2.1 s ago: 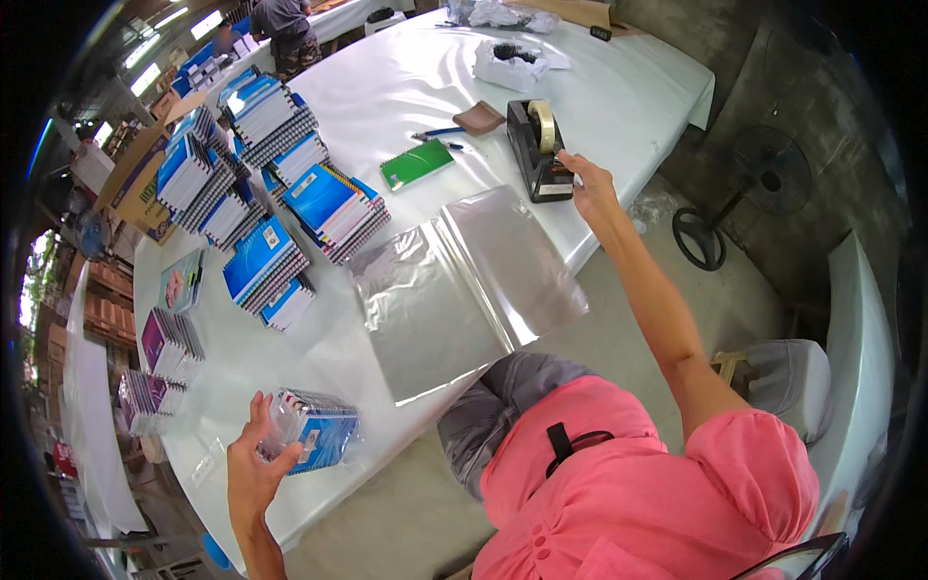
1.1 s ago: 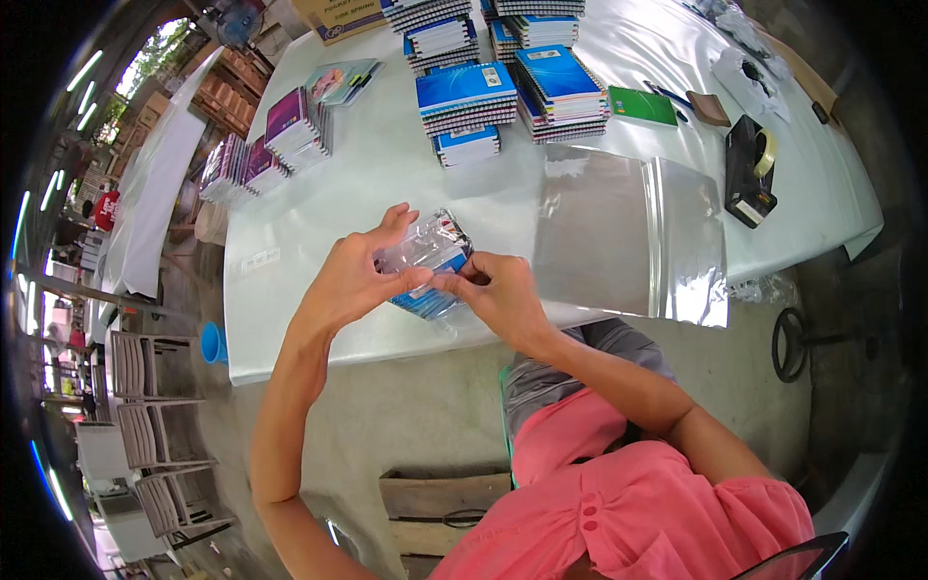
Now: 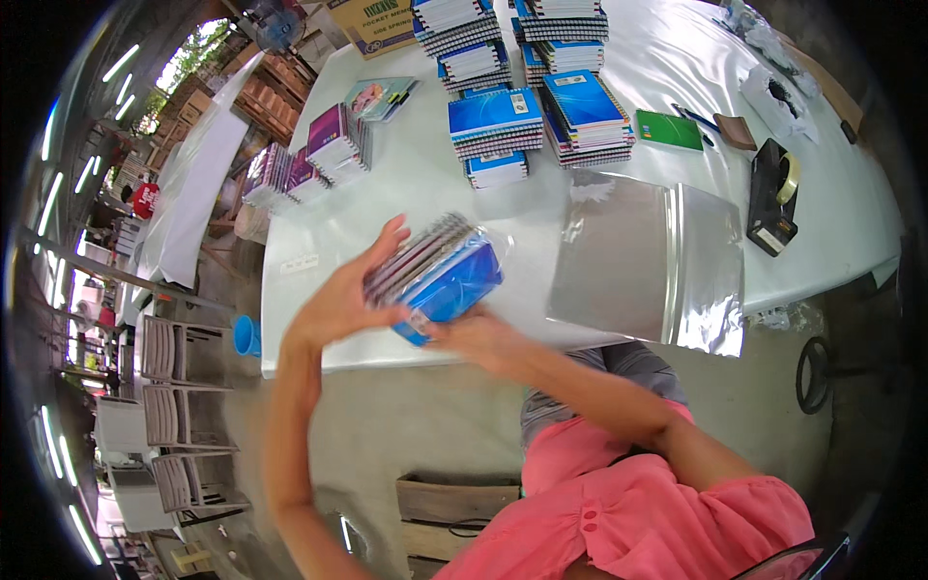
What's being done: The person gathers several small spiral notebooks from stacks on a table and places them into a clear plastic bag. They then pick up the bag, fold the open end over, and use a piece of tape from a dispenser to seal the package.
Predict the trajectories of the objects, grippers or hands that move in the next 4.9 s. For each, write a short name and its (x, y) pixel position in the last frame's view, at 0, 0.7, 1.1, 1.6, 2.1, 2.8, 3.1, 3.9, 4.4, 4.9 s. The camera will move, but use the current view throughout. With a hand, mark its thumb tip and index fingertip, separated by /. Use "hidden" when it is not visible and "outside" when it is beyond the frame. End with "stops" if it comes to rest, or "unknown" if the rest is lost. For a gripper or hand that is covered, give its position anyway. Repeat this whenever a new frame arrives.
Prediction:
bundle of small spiral notebooks in a clear plastic bag: (435, 278) (440, 299) (447, 293) (444, 294) (444, 296) (448, 289) (447, 291) (448, 291) (445, 267) (460, 258)
left hand: (413, 320)/(405, 228) (433, 345)/(359, 242) (455, 329)/(400, 249) (456, 330)/(406, 250) (456, 330)/(405, 255) (458, 337)/(402, 257) (421, 344)/(344, 281) (388, 301)/(369, 233) (379, 263)/(360, 209) (377, 306)/(344, 268)
right hand: (425, 333)/(420, 295) (464, 275)/(417, 249) (438, 252)/(430, 248) (428, 230)/(421, 229) (443, 282)/(418, 286) (413, 203)/(412, 206) (508, 246)/(487, 221) (481, 244)/(485, 247) (488, 212)/(496, 211) (524, 237)/(502, 203)

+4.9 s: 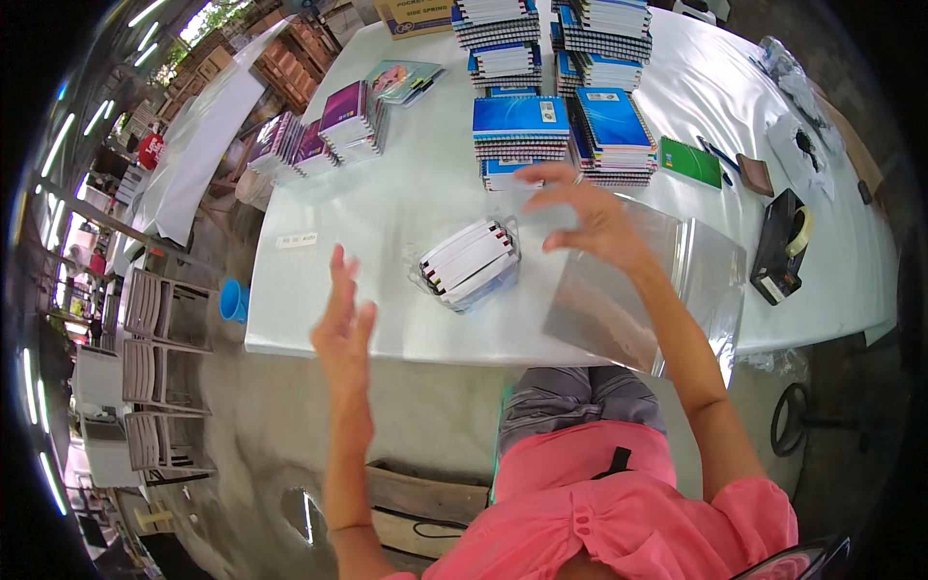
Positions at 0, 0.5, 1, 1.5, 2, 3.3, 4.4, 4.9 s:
left hand: (376, 300)/(347, 255) (456, 316)/(446, 269) (457, 294)/(451, 266) (452, 261)/(430, 216) (450, 256)/(458, 249) (453, 301)/(463, 231) (476, 301)/(468, 215) (459, 277)/(457, 209)
right hand: (536, 252)/(520, 213) (496, 280)/(474, 254) (482, 276)/(476, 261) (473, 260)/(474, 240) (470, 245)/(460, 232) (485, 293)/(469, 278) (497, 307)/(485, 289) (795, 253)/(799, 255)

